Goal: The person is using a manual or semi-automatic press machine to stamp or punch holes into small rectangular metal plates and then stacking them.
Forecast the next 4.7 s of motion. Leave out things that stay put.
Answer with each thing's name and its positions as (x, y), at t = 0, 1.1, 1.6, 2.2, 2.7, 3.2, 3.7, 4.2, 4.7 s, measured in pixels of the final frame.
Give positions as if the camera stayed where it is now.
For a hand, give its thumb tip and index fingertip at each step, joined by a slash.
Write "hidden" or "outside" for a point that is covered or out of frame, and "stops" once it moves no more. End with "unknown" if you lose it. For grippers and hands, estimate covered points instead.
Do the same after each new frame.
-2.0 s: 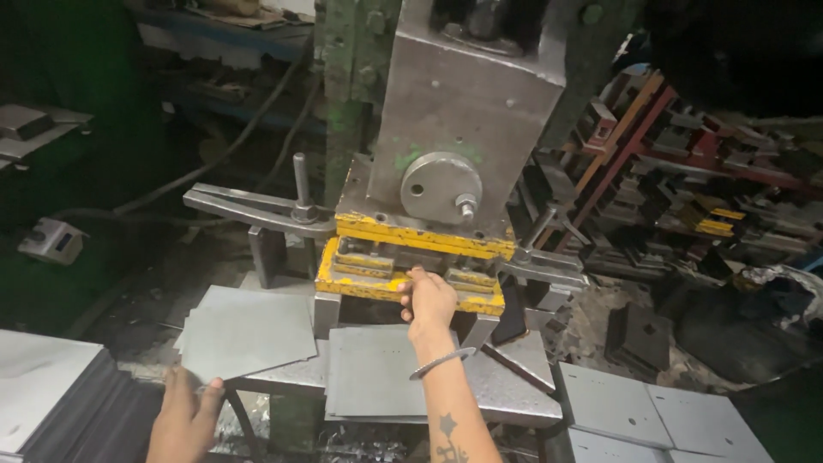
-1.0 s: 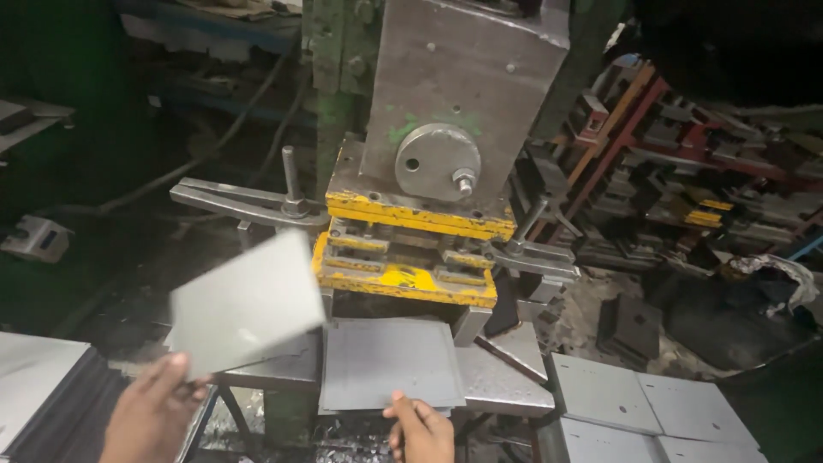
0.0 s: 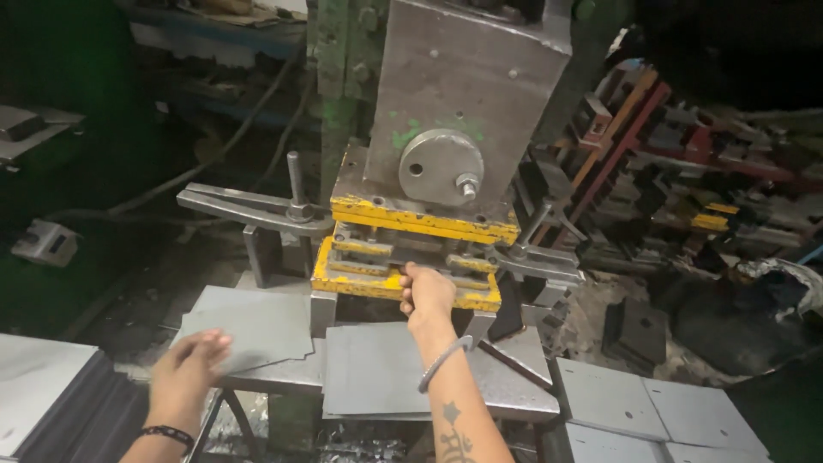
grey metal plate: (414, 258) (417, 254) (412, 341) (382, 371) stops
grey metal plate: (252, 333) (244, 352) (236, 330) (421, 288) (410, 273) (415, 259) (417, 253) (416, 253) (410, 303)
grey metal plate: hidden hidden hidden (250, 321) (250, 321) (250, 321) (249, 324) (239, 346) (220, 359)
left hand: (211, 336)/(219, 333) (173, 395)/(181, 400) (160, 380)/(175, 382) (354, 299)/(361, 301) (331, 289)/(343, 293) (233, 307)/(222, 302) (231, 374)/(190, 353) (205, 395)/(212, 405) (149, 404)/(164, 408)
right hand: (409, 263)/(406, 267) (411, 252)/(411, 255) (416, 382)/(410, 390) (422, 310)/(409, 311) (407, 282)/(403, 288) (410, 264)/(406, 268) (412, 259)/(405, 269) (412, 257)/(410, 261) (414, 341)/(417, 348)

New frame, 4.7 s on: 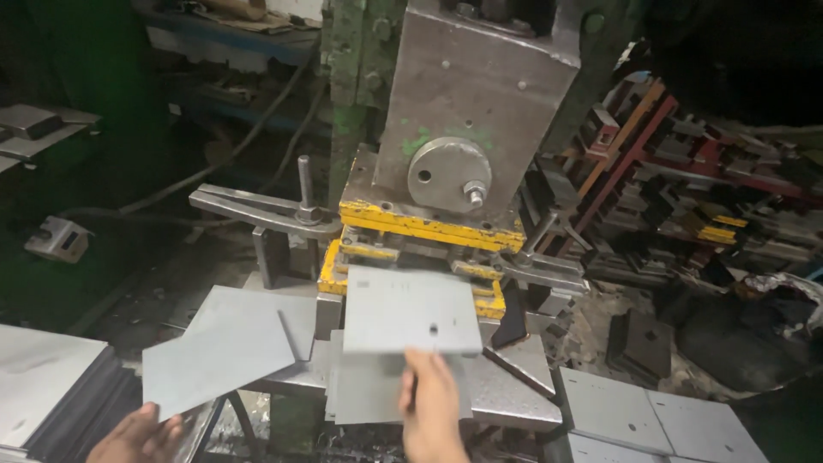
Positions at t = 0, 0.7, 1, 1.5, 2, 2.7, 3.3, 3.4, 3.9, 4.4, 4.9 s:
grey metal plate: (409, 311) (382, 372) (382, 372) (382, 372) (382, 372) (382, 372) (382, 372) hidden hidden hidden hidden
grey metal plate: (219, 361) (413, 292) (417, 268) (413, 263) (415, 262) (420, 264) (414, 334) (409, 361) (384, 369) stops
grey metal plate: (264, 309) (264, 309) (264, 309) (264, 309) (247, 331) (248, 340) (228, 347) (228, 345) (235, 328) (413, 297) (416, 265)
left hand: (147, 405)/(161, 409) (343, 299)/(357, 308) (292, 309)/(308, 311) (224, 337)/(196, 323) (215, 385)/(183, 369) (190, 385)/(176, 393) (160, 380)/(170, 390) (149, 385)/(152, 387) (162, 370)/(173, 381) (349, 303)/(354, 317) (235, 330)/(246, 328)
right hand: (413, 348)/(416, 355) (414, 312)/(409, 318) (406, 270)/(403, 275) (415, 268)/(404, 276) (416, 267)/(405, 275) (417, 268)/(415, 273) (420, 375)/(415, 386) (414, 399)/(406, 414) (387, 421)/(377, 441) (412, 324)/(401, 335) (406, 269)/(400, 271)

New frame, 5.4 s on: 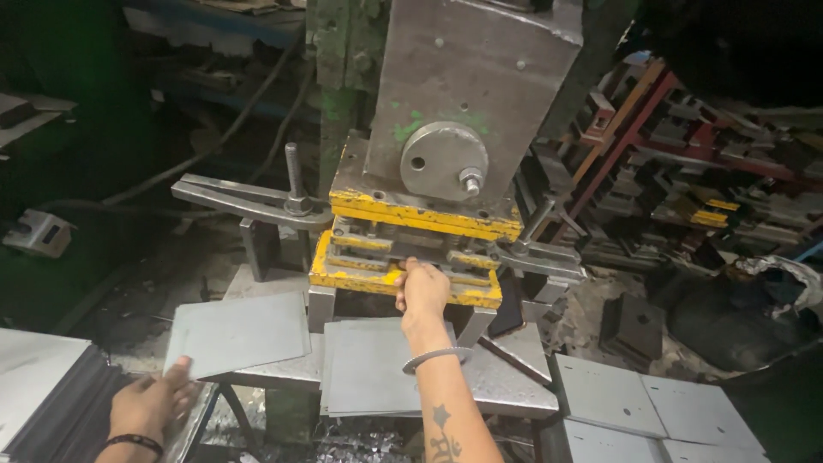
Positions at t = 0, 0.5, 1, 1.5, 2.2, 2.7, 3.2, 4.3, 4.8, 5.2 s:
grey metal plate: (414, 257) (415, 254) (409, 257) (379, 366) (379, 366) (379, 366) (379, 366) hidden hidden hidden
grey metal plate: (237, 337) (205, 344) (209, 355) (354, 321) (421, 258) (420, 256) (427, 255) (405, 372) stops
grey metal plate: hidden (237, 337) (237, 337) (237, 337) (237, 337) (237, 337) (241, 338) (305, 325) (412, 272) (415, 257)
left hand: (181, 362)/(174, 382) (137, 383)/(144, 394) (134, 395)/(147, 402) (264, 345)/(277, 344) (273, 317)/(287, 322) (182, 333)/(178, 334) (162, 366)/(171, 385) (207, 343)/(225, 344) (317, 292)/(335, 295) (199, 329)/(213, 324)
right hand: (412, 257)/(402, 265) (412, 257)/(407, 264) (415, 263)/(415, 269) (402, 393)/(396, 410) (402, 261)/(400, 265) (410, 256)/(406, 270) (411, 257)/(405, 269) (402, 396)/(396, 416) (400, 281)/(398, 286) (410, 263)/(404, 259)

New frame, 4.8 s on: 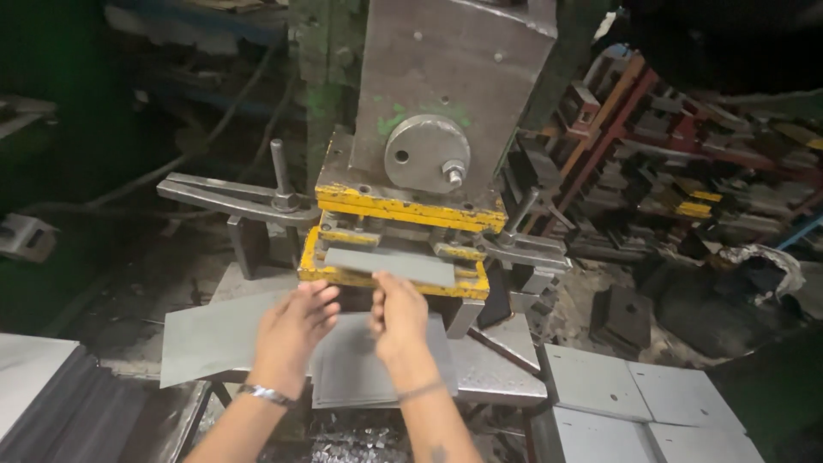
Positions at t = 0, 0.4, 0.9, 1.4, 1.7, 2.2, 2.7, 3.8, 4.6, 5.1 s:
grey metal plate: (391, 266) (395, 252) (397, 252) (395, 249) (388, 330) (358, 361) (358, 361) (358, 361) (358, 361) hidden
grey metal plate: (224, 338) (224, 338) (221, 337) (220, 342) (216, 322) (384, 286) (396, 252) (400, 248) (390, 295) (398, 352)
left hand: (300, 288)/(318, 291) (181, 328)/(197, 324) (162, 361)/(146, 373) (159, 377)/(165, 384) (150, 368)/(159, 374) (329, 298)/(334, 302) (283, 307)/(297, 305) (257, 331)/(269, 329) (241, 335)/(252, 330) (361, 327)/(362, 315)
right hand: (383, 276)/(381, 281) (393, 258)/(388, 255) (391, 255)/(387, 259) (396, 247)/(395, 253) (390, 368)/(390, 384) (390, 322)/(377, 328) (392, 259)/(385, 263) (398, 253)/(392, 262) (398, 329)/(396, 340) (391, 399)/(382, 423)

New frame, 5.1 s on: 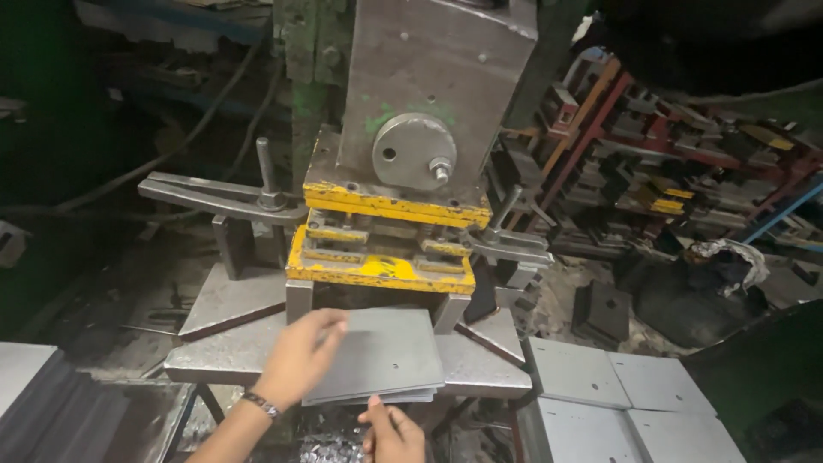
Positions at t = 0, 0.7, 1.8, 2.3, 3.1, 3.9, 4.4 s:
stack of punched metal plates: (374, 360) (373, 358) (383, 359) (380, 362) (378, 374) (388, 390) (386, 359)
left hand: (341, 328)/(342, 316) (372, 331)/(354, 313) (378, 314)/(364, 315) (375, 310)/(359, 319) (375, 321)/(358, 329) (363, 380)/(352, 395) (368, 350)/(348, 347)
right hand: (373, 400)/(364, 424) (385, 366)/(367, 370) (386, 357)/(382, 369) (386, 355)/(394, 357) (371, 396)/(377, 385) (404, 431)/(406, 405) unknown

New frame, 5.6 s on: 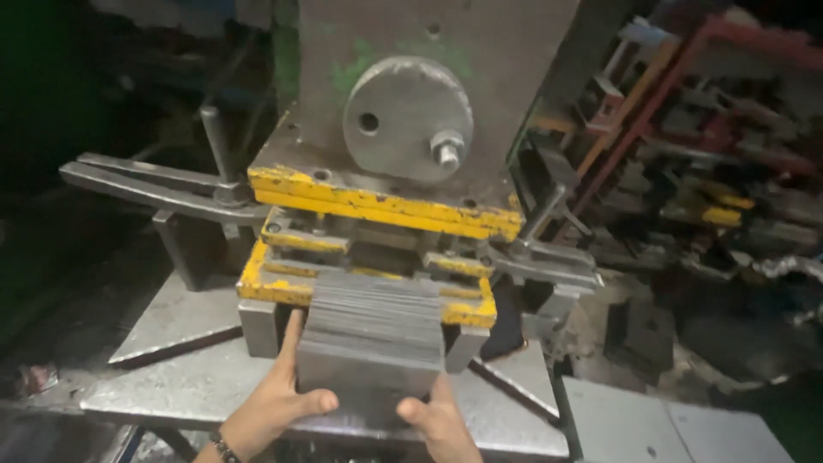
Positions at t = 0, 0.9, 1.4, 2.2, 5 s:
stack of punched metal plates: (373, 347) (368, 347) (366, 352) (370, 343) outside
left hand: (333, 394)/(311, 309) (354, 381)/(325, 334) (356, 400)/(330, 339) (356, 386)/(332, 333) outside
right hand: (389, 408)/(391, 346) (382, 379)/(415, 328) (372, 398)/(397, 351) (373, 385)/(400, 343) outside

